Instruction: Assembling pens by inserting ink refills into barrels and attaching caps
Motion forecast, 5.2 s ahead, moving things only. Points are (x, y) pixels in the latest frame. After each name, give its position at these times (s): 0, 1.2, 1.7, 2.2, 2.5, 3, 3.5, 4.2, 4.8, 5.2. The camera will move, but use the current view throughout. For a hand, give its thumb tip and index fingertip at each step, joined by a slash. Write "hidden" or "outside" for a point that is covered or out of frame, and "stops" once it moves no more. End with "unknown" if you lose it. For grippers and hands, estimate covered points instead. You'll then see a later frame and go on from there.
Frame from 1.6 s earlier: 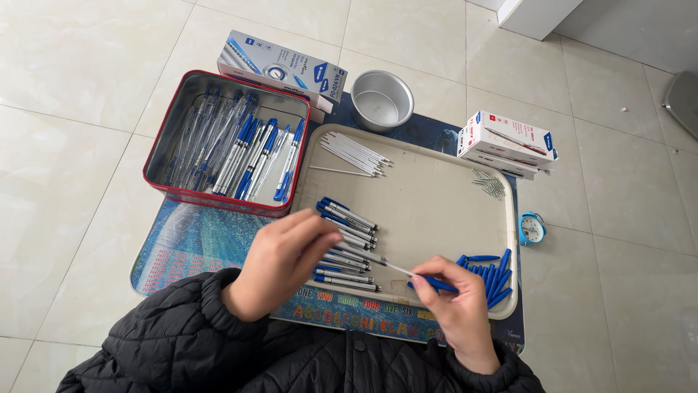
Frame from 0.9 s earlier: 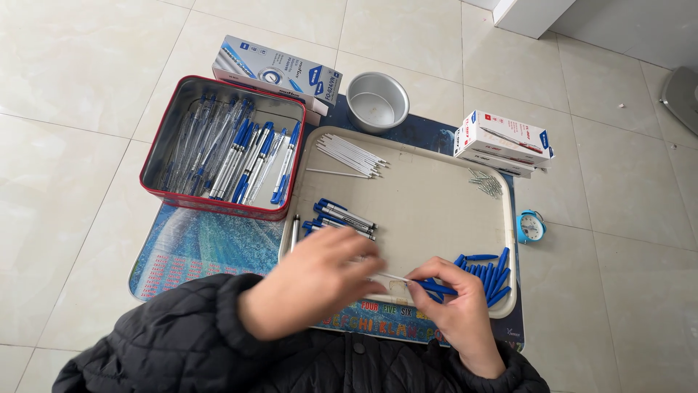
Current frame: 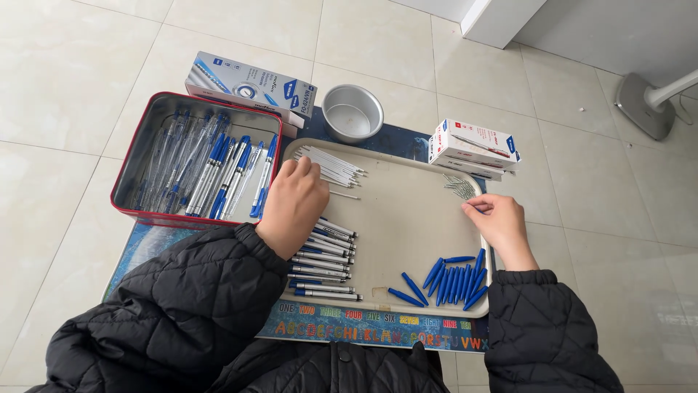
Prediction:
blue pen grip: (481, 207) (452, 244) (451, 191) stops
white ink refill: (342, 194) (346, 181) (330, 175) stops
silver pen barrel with blue clip: (226, 190) (226, 190) (230, 188) (236, 185) (242, 182) (355, 296) (356, 294) (351, 289) (342, 281) (344, 283)
blue pen grip: (244, 156) (244, 156) hidden hidden hidden (386, 297) (390, 300) (392, 296) (397, 290) (401, 296)
left hand: (308, 193)/(311, 189) (326, 191)/(324, 198) (220, 172)/(231, 181) (228, 177)/(233, 183) (293, 187)/(287, 187) (347, 303)/(350, 293) (351, 295)/(349, 286) (348, 290)/(341, 286) (342, 289)/(338, 274) (339, 287)/(336, 279)
right hand: (468, 209)/(469, 203) (449, 249)/(448, 242) (456, 268)/(453, 257) (452, 270)/(449, 260) (440, 277)/(437, 261) (381, 304)/(377, 292) (374, 308)/(374, 284) (377, 299)/(374, 287) stops

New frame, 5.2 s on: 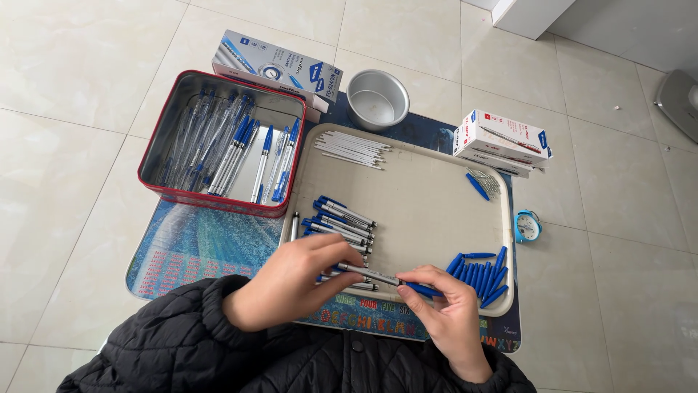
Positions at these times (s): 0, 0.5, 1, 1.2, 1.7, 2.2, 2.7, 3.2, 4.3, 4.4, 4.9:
blue pen grip: (478, 187) (478, 187) (478, 187) (478, 187) (478, 187) (478, 187) (478, 187) (476, 182) (450, 249) stops
silver pen barrel with blue clip: (365, 272) (327, 262) hidden hidden hidden hidden hidden hidden hidden hidden hidden
blue pen grip: (422, 289) (448, 280) (432, 293) (463, 279) (519, 213) (478, 225) (435, 239) (435, 239) (435, 239) (435, 239) hidden
white ink refill: hidden (408, 263) (400, 272) (387, 238) (364, 178) (366, 177) (365, 174) (363, 174) (342, 175) stops
silver pen barrel with blue clip: (258, 177) (258, 177) (258, 177) (258, 177) (258, 177) (258, 177) (258, 177) (258, 177) (258, 177) (268, 182) (325, 213)
blue pen grip: (268, 139) (268, 139) (268, 139) (268, 139) (268, 139) (268, 139) (268, 139) (268, 139) (268, 139) (280, 147) (345, 196)
left hand: (360, 275)/(357, 267) (329, 264)/(325, 260) (391, 281)/(389, 275) (380, 247)/(381, 249) (328, 185)/(333, 183) (330, 190)/(345, 179) (333, 186)/(347, 176) (332, 188)/(346, 177) (324, 157)/(325, 156) (287, 140)/(290, 140) (251, 170)/(258, 175)
right hand: (399, 290)/(396, 279) (429, 278)/(428, 272) (401, 282)/(400, 278) (426, 267)/(425, 260) (499, 212)/(499, 206) (461, 232)/(457, 227) (483, 199)/(485, 192) (475, 191)/(479, 185) (452, 240)/(437, 242) (455, 239)/(439, 237) (448, 259)/(441, 248)

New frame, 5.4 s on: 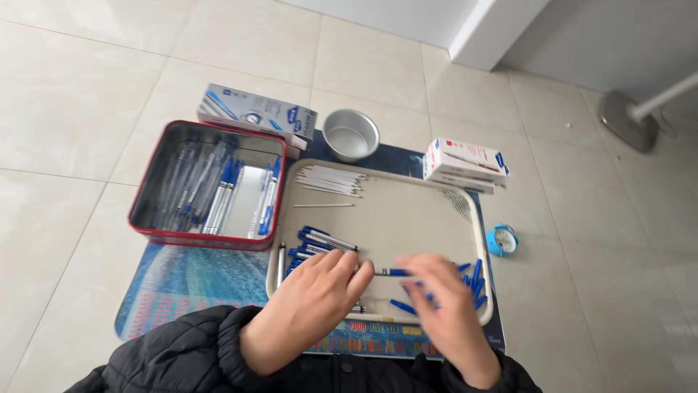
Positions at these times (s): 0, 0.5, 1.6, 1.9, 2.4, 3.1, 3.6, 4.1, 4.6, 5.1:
silver pen barrel with blue clip: (376, 272) (368, 288) (360, 285) (360, 285) (359, 288) (356, 283) (323, 259) hidden hidden hidden
blue pen grip: (400, 272) (385, 289) (389, 289) (390, 288) (388, 291) (391, 289) (423, 296) (397, 307) (464, 245) (468, 229)
white ink refill: hidden hidden hidden hidden hidden hidden (390, 269) (358, 292) (347, 209) (342, 211)
left hand: (349, 281)/(359, 269) (348, 292)/(349, 290) (348, 282)/(340, 284) (341, 281)/(339, 284) (354, 291)/(351, 275) (352, 287)/(338, 281) (323, 265)/(317, 263) (355, 296)/(356, 270) (309, 221)/(316, 220) (305, 221)/(318, 213)
right hand: (402, 287)/(400, 255) (387, 289)/(381, 284) (372, 298)/(372, 281) (375, 297)/(372, 280) (371, 296)/(369, 284) (375, 295)/(374, 282) (401, 285)/(395, 288) (369, 303)/(367, 303) (443, 237)/(438, 238) (456, 231)/(457, 229)

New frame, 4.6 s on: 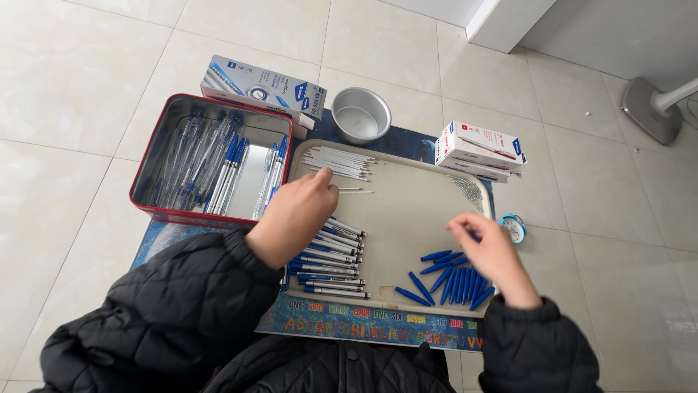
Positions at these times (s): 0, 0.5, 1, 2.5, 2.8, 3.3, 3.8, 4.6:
blue pen grip: (474, 235) (479, 218) (461, 250) hidden hidden hidden hidden hidden
white ink refill: (354, 193) (349, 194) (331, 196) stops
blue and silver pen: hidden hidden hidden (260, 171) (242, 174) (380, 291) (375, 292) (380, 286)
blue and silver pen: hidden hidden hidden (243, 160) (237, 176) stops
left hand: (314, 204)/(322, 203) (310, 204)/(324, 196) (305, 183)/(301, 186) (238, 188)/(238, 177) (207, 192)/(223, 188) (354, 295)/(367, 275) (367, 303)/(347, 292) (347, 282)/(341, 279)
right hand: (453, 226)/(447, 226) (466, 220)/(467, 218) (461, 240)/(455, 244) (461, 252)/(450, 249) (460, 255)/(451, 248) (403, 303)/(388, 279) (384, 306)/(380, 287) (391, 297)/(398, 289)

